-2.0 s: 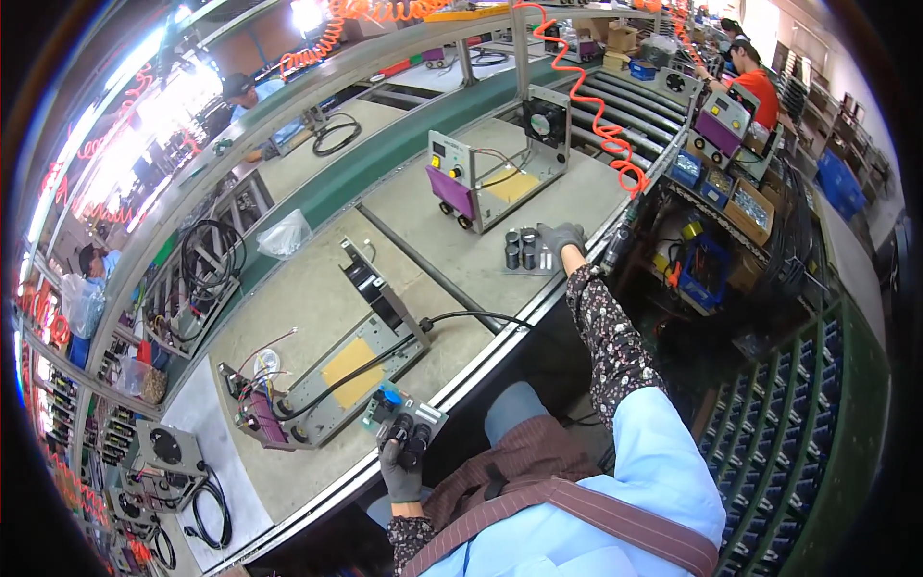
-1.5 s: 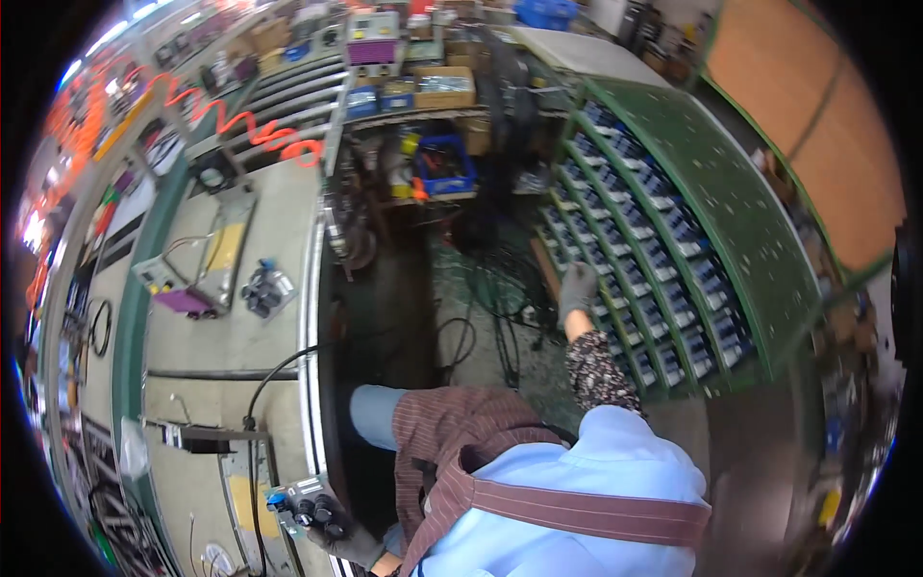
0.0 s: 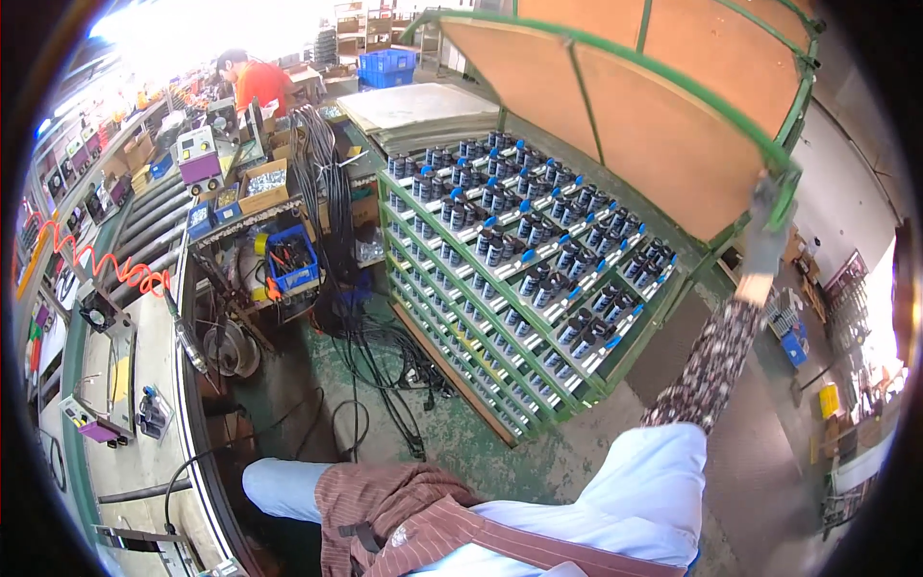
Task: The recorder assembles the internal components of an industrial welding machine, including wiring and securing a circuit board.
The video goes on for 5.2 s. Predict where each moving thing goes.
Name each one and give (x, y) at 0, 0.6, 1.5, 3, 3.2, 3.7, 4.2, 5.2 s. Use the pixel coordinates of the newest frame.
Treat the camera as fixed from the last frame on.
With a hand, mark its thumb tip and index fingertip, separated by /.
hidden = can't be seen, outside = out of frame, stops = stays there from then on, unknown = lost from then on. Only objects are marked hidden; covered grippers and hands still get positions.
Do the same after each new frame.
green circuit board with black capacitors: (224, 570) outside (220, 568) outside outside outside outside outside
large green-framed wooden tray: (635, 115) (670, 98) (532, 174) hidden hidden hidden hidden hidden
open welder chassis with purple panel and fan: (151, 555) (151, 555) (151, 555) (151, 555) (151, 555) (151, 555) (151, 555) outside
left hand: (223, 546)/(217, 535) outside outside/(225, 573) outside outside outside outside outside
right hand: (786, 193)/(772, 172) (707, 148)/(730, 138) (228, 344)/(189, 320) outside outside outside outside (217, 564)/(205, 565)

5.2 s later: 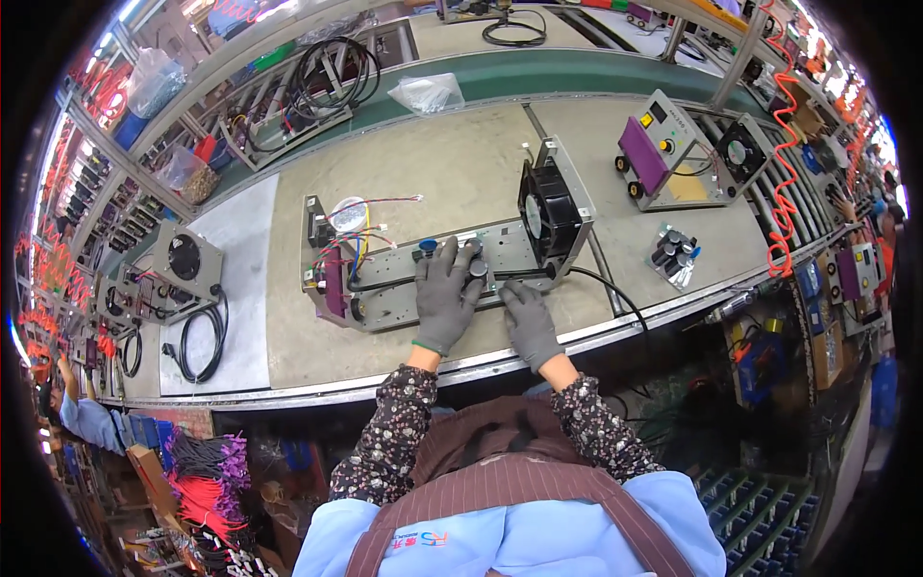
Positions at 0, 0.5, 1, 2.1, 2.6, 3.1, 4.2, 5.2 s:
small round dish of screws: (349, 215) (349, 215) (349, 215) (349, 215) (349, 215) (349, 215) hidden (349, 404)
thin black fan wire with white plug: (528, 156) (528, 156) hidden (529, 196) (533, 201) (531, 206) (483, 209) (483, 209)
left hand: (481, 280)/(470, 246) (456, 318)/(428, 293) (426, 324)/(407, 308) (425, 321)/(407, 305) (424, 322)/(405, 306) (423, 323)/(405, 307) (356, 233)/(352, 212) (377, 408)/(330, 383)
right hand: (509, 310)/(504, 289) (491, 246)/(491, 224) (507, 160)/(514, 161) (460, 230)/(474, 221) (464, 229)/(477, 223) (462, 232)/(476, 225) (515, 363)/(514, 349) (744, 292)/(738, 295)

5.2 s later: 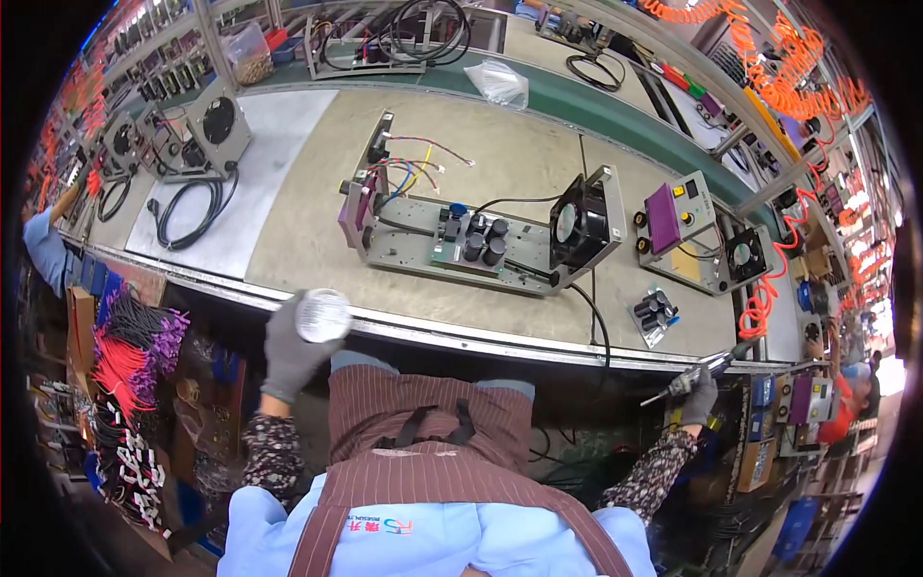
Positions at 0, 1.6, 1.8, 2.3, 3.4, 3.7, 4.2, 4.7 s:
small round dish of screws: (323, 314) (485, 315) (485, 314) (486, 313) (486, 312) (487, 313) (487, 313) hidden
pneumatic screwdriver with orange coiled hose: (701, 374) (493, 282) (492, 281) (485, 298) (505, 207) (513, 202) (511, 199) (498, 209)
left hand: (341, 336)/(305, 293) (493, 337)/(481, 292) (493, 337)/(481, 292) (494, 338)/(485, 297) (490, 340)/(495, 318) stops
right hand: (704, 370)/(697, 371) (505, 289)/(520, 268) (504, 287)/(521, 267) (496, 310)/(512, 288) (517, 219)/(534, 198) (523, 218)/(541, 198) (518, 221)/(537, 201) (504, 220)/(524, 204)

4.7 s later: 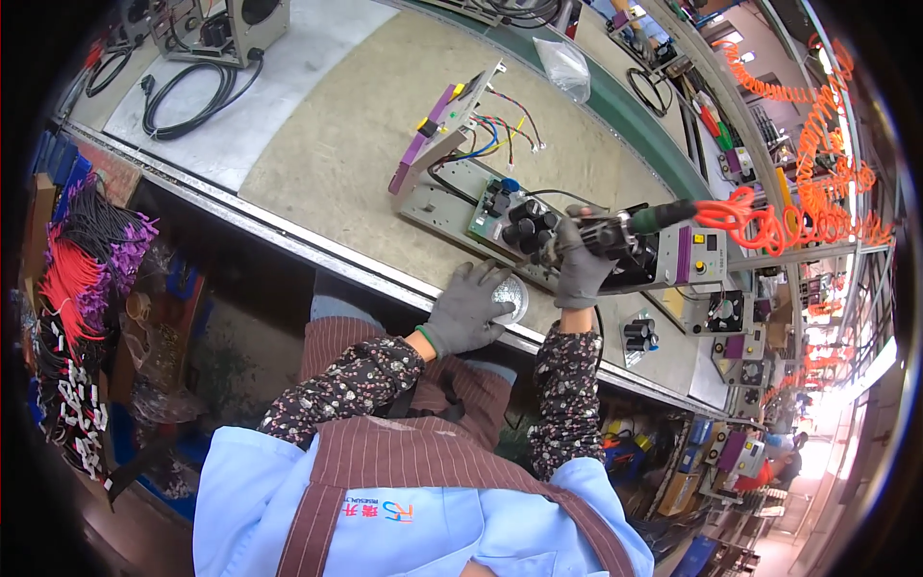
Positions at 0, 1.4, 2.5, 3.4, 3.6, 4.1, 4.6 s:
pneumatic screwdriver with orange coiled hose: (613, 232) (651, 349) (647, 352) (626, 351) stops
right hand: (565, 219)/(590, 212) (676, 348)/(683, 332) (662, 353)/(672, 336) (666, 340)/(661, 323) (669, 342)/(665, 328) stops

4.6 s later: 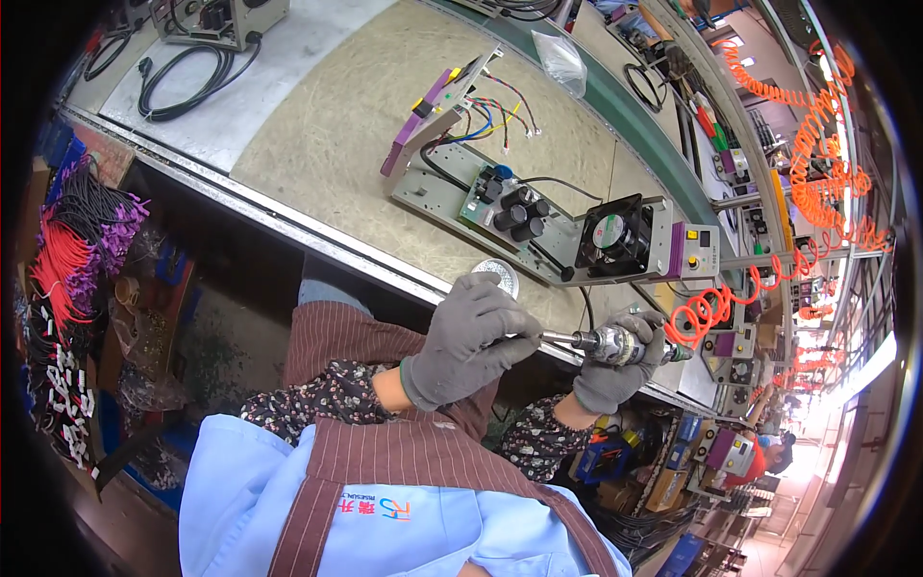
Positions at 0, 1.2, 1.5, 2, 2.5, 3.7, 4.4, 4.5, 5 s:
pneumatic screwdriver with orange coiled hose: (623, 343) (618, 323) (620, 323) (638, 360) (640, 371) (632, 373) (630, 363) (636, 362) (624, 331)
left hand: (533, 345)/(532, 334) (524, 321)/(524, 309) (521, 313)/(522, 297) (512, 304)/(508, 290) (534, 334)/(531, 318) (528, 371)/(536, 355) (497, 344)/(499, 336) (481, 326)/(480, 320) (481, 296)/(483, 293)
right hand: (667, 333)/(664, 320) (657, 307)/(648, 290) (659, 309)/(653, 294) (656, 344)/(661, 326) (672, 368)/(673, 350) (675, 374)/(675, 353) (663, 357)/(664, 342) (663, 352)/(666, 339) (594, 312)/(621, 297)

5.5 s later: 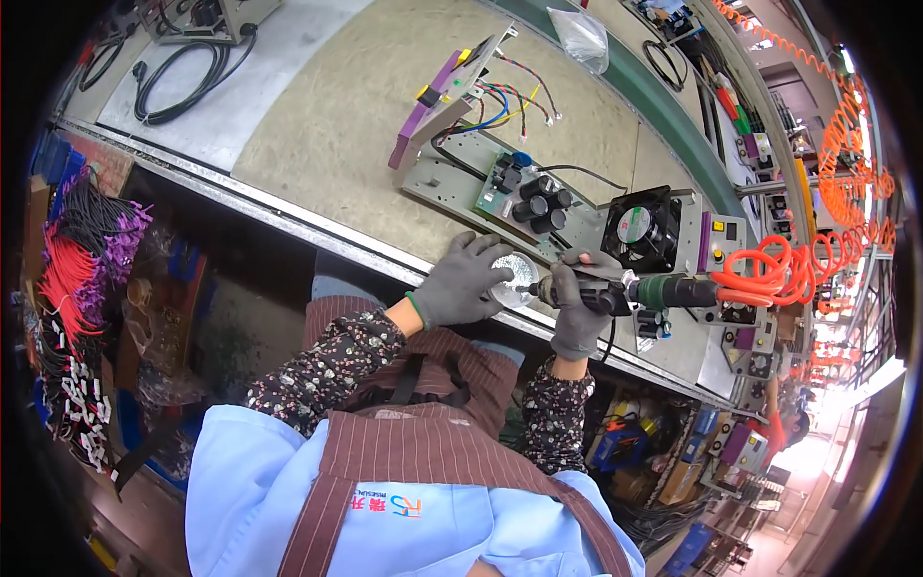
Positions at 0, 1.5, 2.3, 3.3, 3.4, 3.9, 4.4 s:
pneumatic screwdriver with orange coiled hose: (613, 293) (599, 315) (644, 231) (616, 290) (612, 288) (601, 303) (666, 192)
right hand: (559, 270)/(587, 257) (543, 294)/(573, 280) (596, 205)/(627, 194) (566, 266)/(599, 253) (562, 267)/(594, 255) (545, 279)/(574, 265) (606, 159)/(638, 150)

